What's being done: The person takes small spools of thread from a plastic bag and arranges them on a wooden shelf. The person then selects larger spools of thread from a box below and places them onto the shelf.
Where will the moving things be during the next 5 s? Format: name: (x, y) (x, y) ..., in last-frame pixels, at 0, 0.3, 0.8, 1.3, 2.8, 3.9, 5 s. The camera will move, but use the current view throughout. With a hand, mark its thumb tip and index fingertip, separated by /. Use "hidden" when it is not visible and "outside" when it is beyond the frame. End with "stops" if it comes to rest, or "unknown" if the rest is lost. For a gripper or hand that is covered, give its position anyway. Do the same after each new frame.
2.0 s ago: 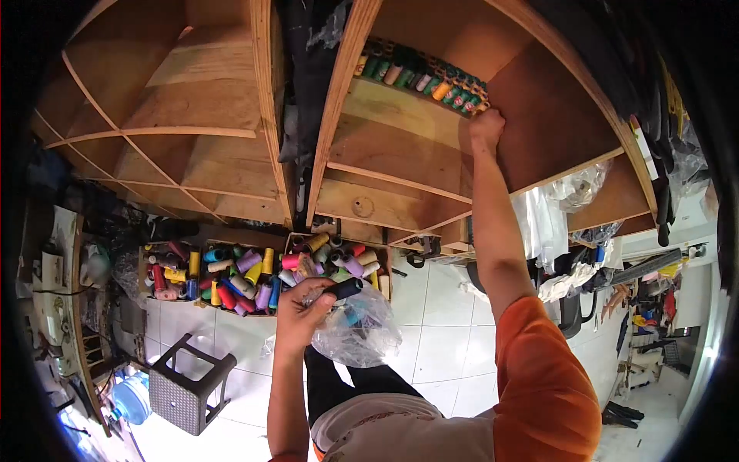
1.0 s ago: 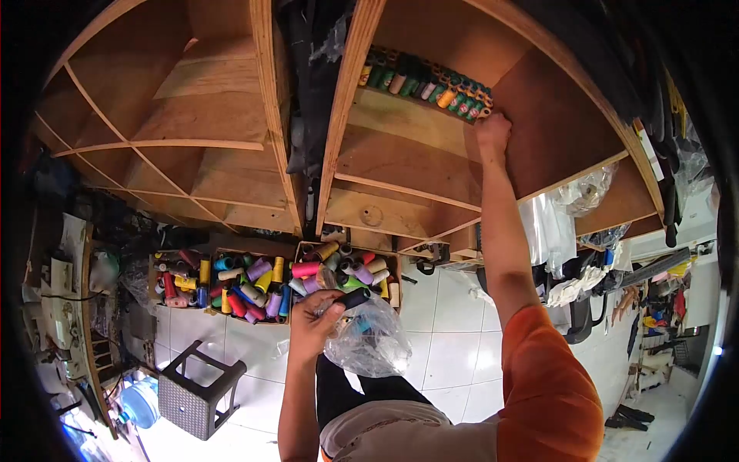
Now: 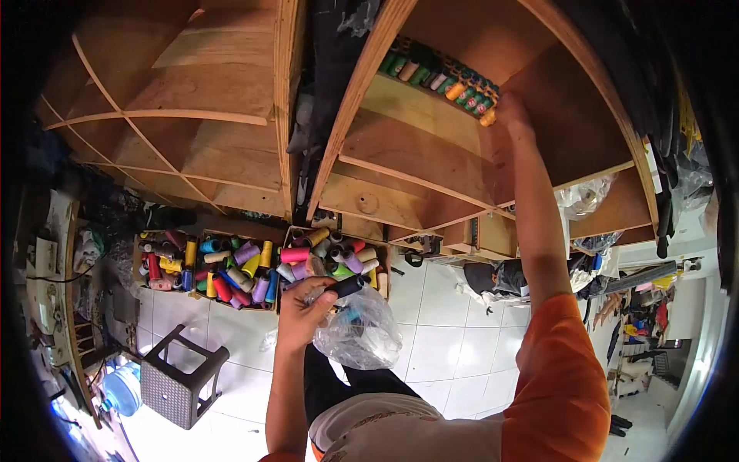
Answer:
clear plastic bag of spools: (358, 328) (356, 327) (354, 325) (371, 329) (368, 314) (429, 411) (406, 411)
small black thread spool: (346, 286) (345, 287) (341, 287) (370, 279) (383, 60) hidden (402, 70)
left hand: (336, 294)/(332, 285) (335, 294)/(332, 285) (331, 294)/(329, 285) (355, 277)/(353, 282) (328, 280)/(328, 275) (409, 379)/(405, 366) (349, 375)/(351, 365)
right hand: (500, 105)/(498, 99) (500, 100)/(501, 99) (503, 98)/(504, 97) (380, 290)/(370, 266) (385, 71)/(388, 63) (330, 343)/(331, 293) (367, 409)/(358, 386)

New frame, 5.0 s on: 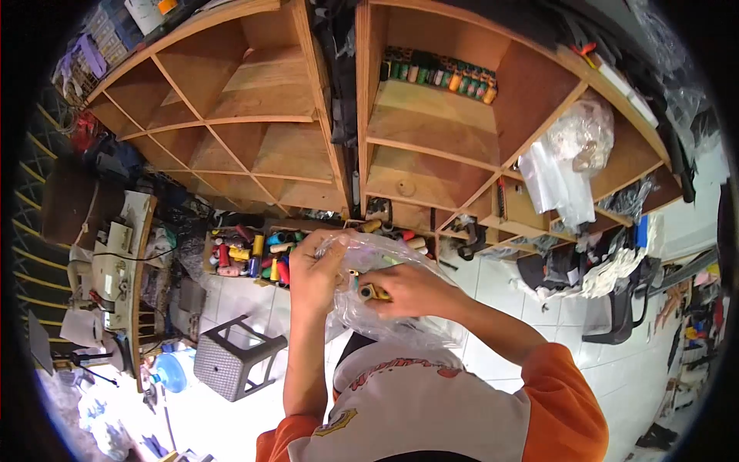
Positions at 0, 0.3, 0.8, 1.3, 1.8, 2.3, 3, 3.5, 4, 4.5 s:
clear plastic bag of spools: (393, 289) (390, 265) (358, 257) (354, 257) (360, 254) (361, 252) (360, 254) (359, 259) (379, 258) (397, 284)
small yellow thread spool: (374, 292) (436, 191) (401, 90) (398, 90) (410, 76) (411, 77) (403, 75) stops
small pale beige thread spool: hidden (405, 158) hidden hidden hidden (394, 73) stops
left hand: (344, 237)/(349, 237) (348, 214)/(354, 217) (317, 223)/(323, 223) (309, 222)/(313, 227) (316, 218)/(320, 224) (315, 220)/(320, 222) (314, 222)/(318, 226) (315, 227)/(321, 227) (339, 218)/(342, 219) (367, 238)/(369, 239)
right hand: (371, 306)/(366, 286) (419, 159)/(419, 137) (395, 74)/(410, 74) (390, 69)/(405, 76) (399, 79)/(410, 76) (406, 83)/(414, 81) (406, 89)/(413, 87) (401, 96)/(406, 94) (360, 267)/(348, 253) (349, 256)/(346, 235)

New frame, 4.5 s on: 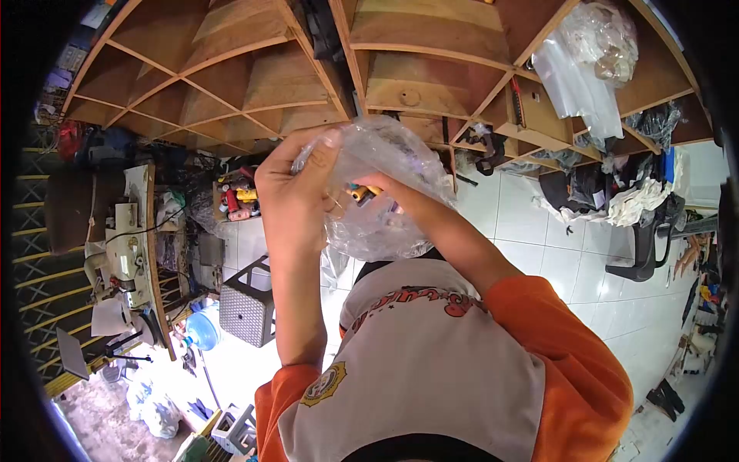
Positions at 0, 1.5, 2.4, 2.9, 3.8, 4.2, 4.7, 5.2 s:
clear plastic bag of spools: (381, 191) (371, 188) (378, 216) (370, 174) (337, 164) (330, 155) (340, 157) (349, 155)
small yellow thread spool: (367, 188) (343, 178) (331, 144) (310, 149) (288, 158) (284, 148) (293, 141) (305, 116)
small dark green thread spool: hidden hidden (341, 156) (312, 169) (293, 176) (289, 166) (296, 159) (312, 136)
black thread spool with teal core: hidden hidden hidden (377, 94) outside outside (439, 15) (424, 6)
left hand: (332, 135)/(340, 138) (306, 129)/(310, 117) (323, 125)/(335, 138) (288, 130)/(302, 144) (278, 149)/(289, 164) (272, 141)/(287, 154) (279, 131)/(291, 146) (286, 108)/(307, 120)
right hand: (345, 173)/(340, 151) (337, 191)/(338, 176) (330, 170)/(344, 147) (371, 113)/(370, 115) outside outside (437, 20)/(440, 12) (322, 122)/(317, 101)

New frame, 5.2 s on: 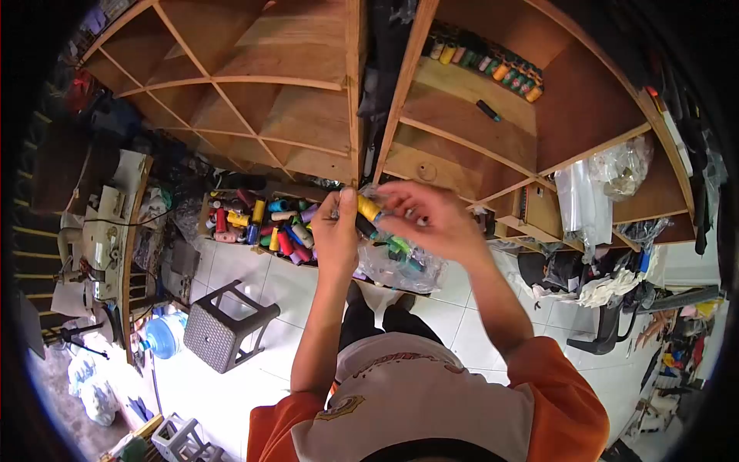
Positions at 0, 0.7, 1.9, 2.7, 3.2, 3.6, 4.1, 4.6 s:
clear plastic bag of spools: (398, 256) (394, 238) (377, 241) (393, 237) (400, 232) (385, 246) (379, 241) (344, 260)
small yellow thread spool: (368, 209) (475, 72) (457, 56) stops
small dark green thread spool: (365, 226) (355, 223) (335, 227) (362, 199) (477, 65) (470, 60) stops
left hand: (346, 189)/(360, 205) (336, 195)/(346, 212) (317, 203)/(328, 217) (349, 178)/(354, 194) (345, 186)/(360, 203) (330, 201)/(344, 217) (329, 201)/(338, 213) (320, 203)/(312, 210)
right hand: (386, 222)/(383, 195) (479, 76)/(488, 71) (461, 61)/(470, 55) (364, 212)/(366, 199) (480, 72)/(473, 72) (465, 61)/(472, 61) (466, 67)/(472, 68) (495, 105)/(490, 101)

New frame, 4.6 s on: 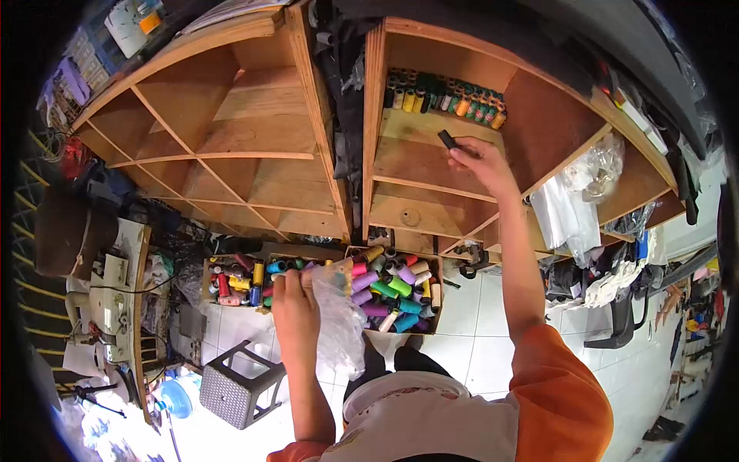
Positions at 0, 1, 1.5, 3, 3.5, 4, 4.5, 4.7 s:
clear plastic bag of spools: (335, 321) (424, 413) (419, 420) (400, 423) (393, 436) (402, 442) stops
black thread spool with teal core: (448, 141) (505, 376) (547, 330) (431, 372) (449, 391) (438, 401) (433, 416) (435, 412)
left hand: (306, 274)/(300, 280) (441, 359)/(440, 342) (451, 370)/(450, 358) (414, 370)/(411, 356) (400, 387)/(381, 357) (437, 397)/(422, 367) (422, 405)/(419, 382) (422, 399)/(420, 378)
right hand: (455, 150)/(450, 146) (547, 350)/(525, 311) (554, 318)/(566, 298) (449, 361)/(461, 362) (471, 379)/(477, 364) (467, 389)/(460, 371) (451, 411)/(463, 410) (448, 406)/(464, 396)

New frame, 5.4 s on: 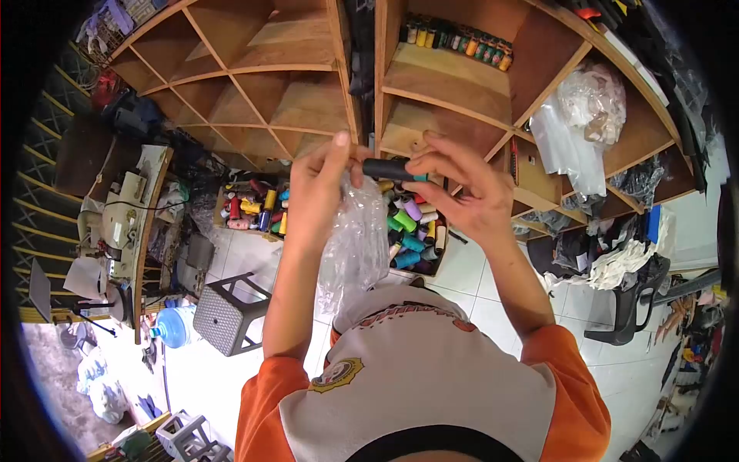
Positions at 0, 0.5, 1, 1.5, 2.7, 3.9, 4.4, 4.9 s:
clear plastic bag of spools: (352, 245) (342, 207) (342, 182) (345, 185) (325, 206) (365, 188) (360, 187) (357, 185)
black thread spool with teal core: (390, 170) (461, 61) (447, 42) (444, 42) hidden (439, 42) stops
left hand: (343, 134)/(363, 158) (339, 177)/(332, 139) (320, 166)/(321, 151) (319, 166)/(321, 155) (407, 182)/(410, 157) (345, 156)/(354, 145) (334, 160)/(341, 148) (334, 163)/(340, 149)
right hand: (417, 187)/(424, 137) (474, 62)/(479, 56) (445, 37)/(450, 32) (444, 37)/(452, 32) (352, 210)/(351, 203) (445, 41)/(455, 37) (445, 45)/(457, 36) (453, 48)/(460, 47)

